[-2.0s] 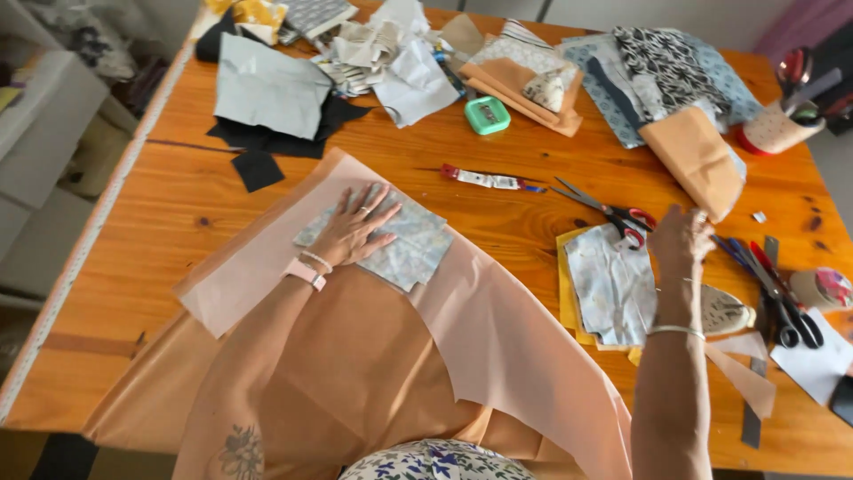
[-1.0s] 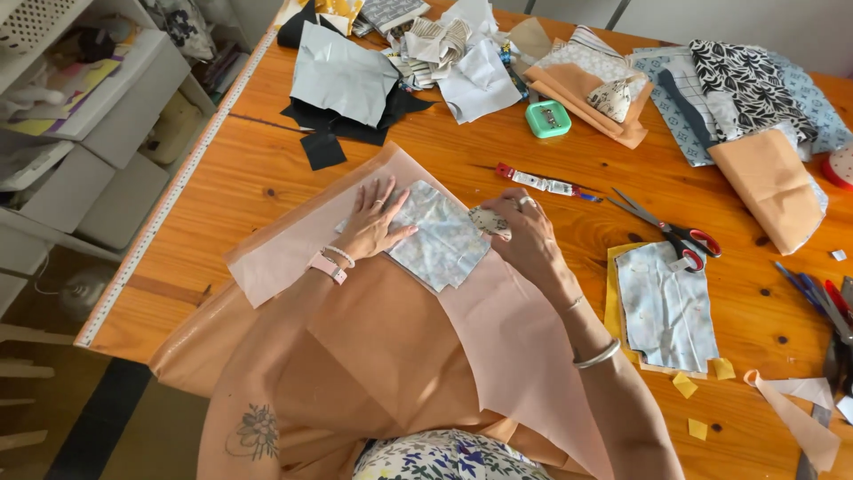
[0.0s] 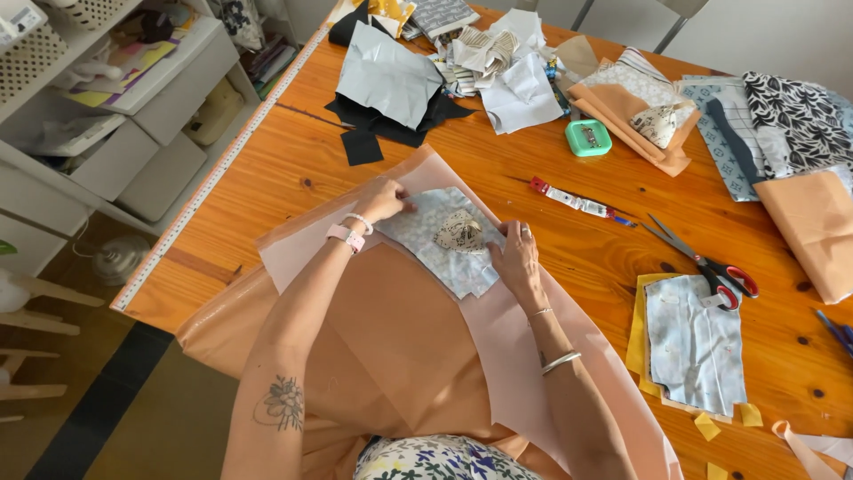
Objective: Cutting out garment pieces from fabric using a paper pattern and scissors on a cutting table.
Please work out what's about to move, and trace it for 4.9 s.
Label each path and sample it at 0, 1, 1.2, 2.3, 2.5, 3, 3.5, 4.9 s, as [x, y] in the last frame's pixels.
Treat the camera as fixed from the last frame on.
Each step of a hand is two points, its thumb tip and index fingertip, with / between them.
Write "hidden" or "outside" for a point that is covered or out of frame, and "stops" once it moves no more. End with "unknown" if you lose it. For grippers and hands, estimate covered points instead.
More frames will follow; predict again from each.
pale blue floral pattern piece: [440, 243] [437, 243] [438, 236] [424, 218] stops
left hand: [418, 212]/[410, 208] [402, 219]/[389, 222] [397, 200]/[391, 206] [378, 186]/[371, 186] [377, 186]/[371, 187] [384, 225]/[370, 189] [372, 226]/[364, 194] [441, 282]/[452, 271]
right hand: [490, 245]/[500, 232] [486, 233]/[495, 229] [490, 224]/[497, 224] [478, 213]/[487, 223] [479, 210]/[491, 215] [475, 240]/[477, 214] [495, 250]/[500, 219] [501, 232]/[494, 208]

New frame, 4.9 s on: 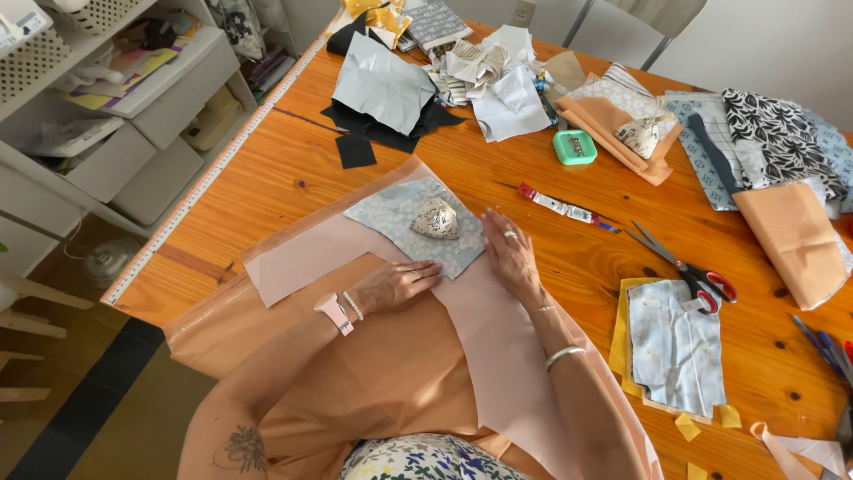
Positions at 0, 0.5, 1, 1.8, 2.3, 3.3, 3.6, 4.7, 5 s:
left hand: [428, 289]/[439, 279] [385, 219]/[362, 198] [375, 209]/[359, 194] [372, 205]/[358, 194] [373, 203]/[359, 192] [352, 195]/[348, 192] [360, 198]/[351, 193] stops
right hand: [488, 241]/[481, 217] [472, 242]/[468, 217] [472, 241]/[467, 217] [473, 222]/[476, 217] [472, 220]/[476, 218] [477, 226]/[470, 199] [474, 222]/[480, 214] [476, 232]/[479, 233] [477, 233]/[479, 234]

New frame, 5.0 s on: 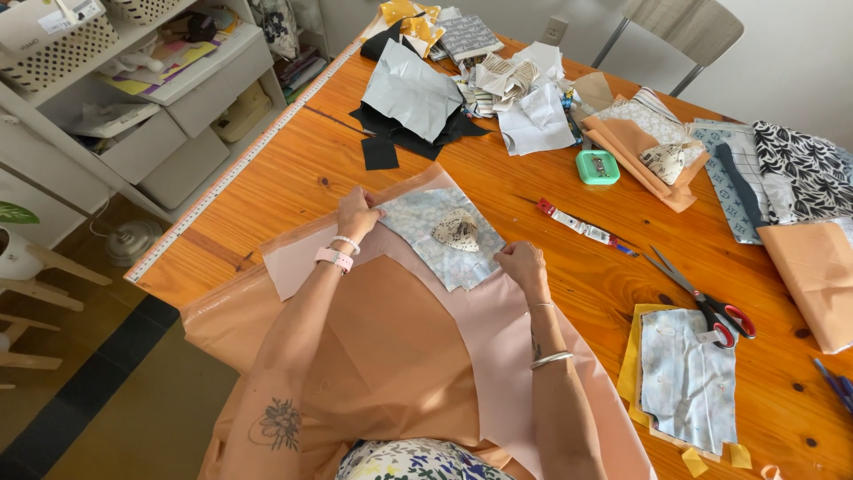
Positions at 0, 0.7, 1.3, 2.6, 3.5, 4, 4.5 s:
pale blue floral pattern piece: [440, 239] [442, 240] [428, 260] stops
large peach fabric sheet: [408, 344] [408, 344] [405, 360] [394, 349] [392, 348] [389, 355] [386, 356]
red and black handled scissors: [702, 299] [702, 299] [704, 318] [687, 322] [501, 209] [500, 231] [493, 242]
left hand: [385, 213]/[375, 203] [387, 214]/[378, 202] [438, 187]/[440, 176] [446, 203]/[440, 195] [447, 192]/[442, 186] [433, 217]/[429, 213] [433, 212]/[429, 211]
right hand: [497, 259]/[499, 260] [510, 257]/[513, 235] [726, 359]/[720, 353] [701, 340]/[720, 352] [533, 222]/[515, 214] [488, 280]/[497, 257] [500, 280]/[498, 259]

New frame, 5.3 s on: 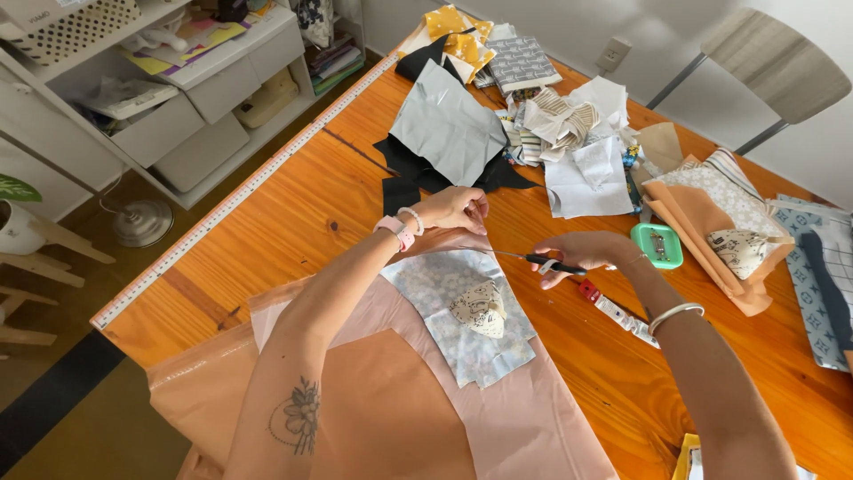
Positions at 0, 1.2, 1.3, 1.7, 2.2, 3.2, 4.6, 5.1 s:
red and black handled scissors: [533, 259] [533, 250] [529, 248] [503, 245] [498, 243] [470, 242] [459, 239] [442, 242]
left hand: [488, 237]/[484, 218] [487, 234]/[484, 218] [487, 233]/[484, 217] [490, 230]/[485, 214] [462, 229]/[437, 233] [440, 236]/[434, 237] [400, 248]/[402, 246] [406, 244]/[409, 241]
right hand: [534, 290]/[525, 253] [537, 279]/[519, 251] [534, 277]/[515, 248] [514, 273]/[491, 240] [514, 272]/[486, 241] [487, 269]/[464, 246] [484, 259]/[457, 240] [461, 261]/[441, 247]

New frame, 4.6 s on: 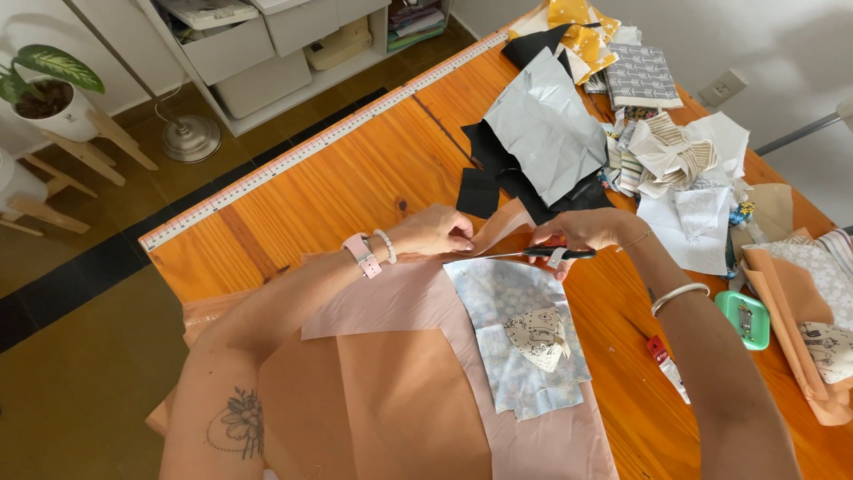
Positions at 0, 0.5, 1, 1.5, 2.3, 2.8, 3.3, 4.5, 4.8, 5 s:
large peach fabric sheet: [420, 397] [421, 396] [421, 395] [422, 395] [429, 388] [442, 437] [442, 437] [445, 445] stops
red and black handled scissors: [532, 252] [517, 253] [514, 252] [496, 251] [511, 249] [733, 417] [691, 410] [662, 392] stops
left hand: [472, 246]/[473, 245] [479, 244]/[481, 241] [476, 243]/[476, 239] [477, 237]/[475, 234] [449, 218]/[445, 212] [613, 356]/[617, 352] [587, 382]/[592, 376] [604, 384]/[599, 387] stops
right hand: [556, 281]/[527, 252] [536, 280]/[510, 255] [533, 270]/[509, 247] [520, 272]/[495, 247] [540, 283]/[513, 240] [795, 449]/[739, 415] [730, 455]/[681, 390] [703, 428]/[654, 395] stops

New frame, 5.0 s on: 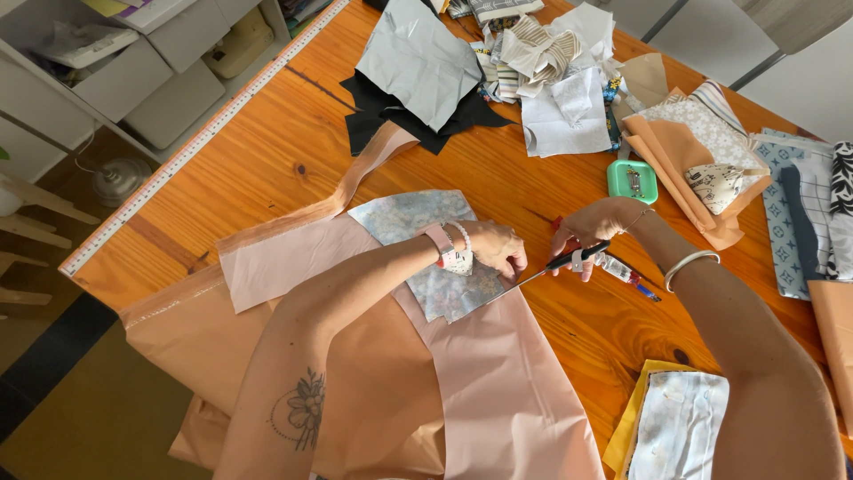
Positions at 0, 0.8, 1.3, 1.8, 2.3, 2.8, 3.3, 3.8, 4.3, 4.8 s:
red and black handled scissors: [552, 265] [536, 269] [534, 266] [527, 273] [529, 275] [519, 278] [512, 285] [504, 290] [507, 363] [478, 392]
left hand: [511, 278]/[506, 282] [515, 274]/[513, 270] [420, 295]/[449, 288] [422, 294]/[450, 291] [420, 294]/[446, 291] [419, 293]/[442, 291] [420, 294]/[442, 292] [420, 294]/[439, 294] [416, 291]/[447, 292] [409, 289]/[444, 294]
right hand: [589, 282]/[553, 272] [570, 289]/[540, 276] [570, 282]/[536, 277] [559, 287]/[526, 284] [564, 297]/[531, 286] [551, 302]/[520, 289] [540, 308]/[517, 294] [535, 314]/[515, 297] [519, 394]/[527, 394] [471, 413]/[489, 428]

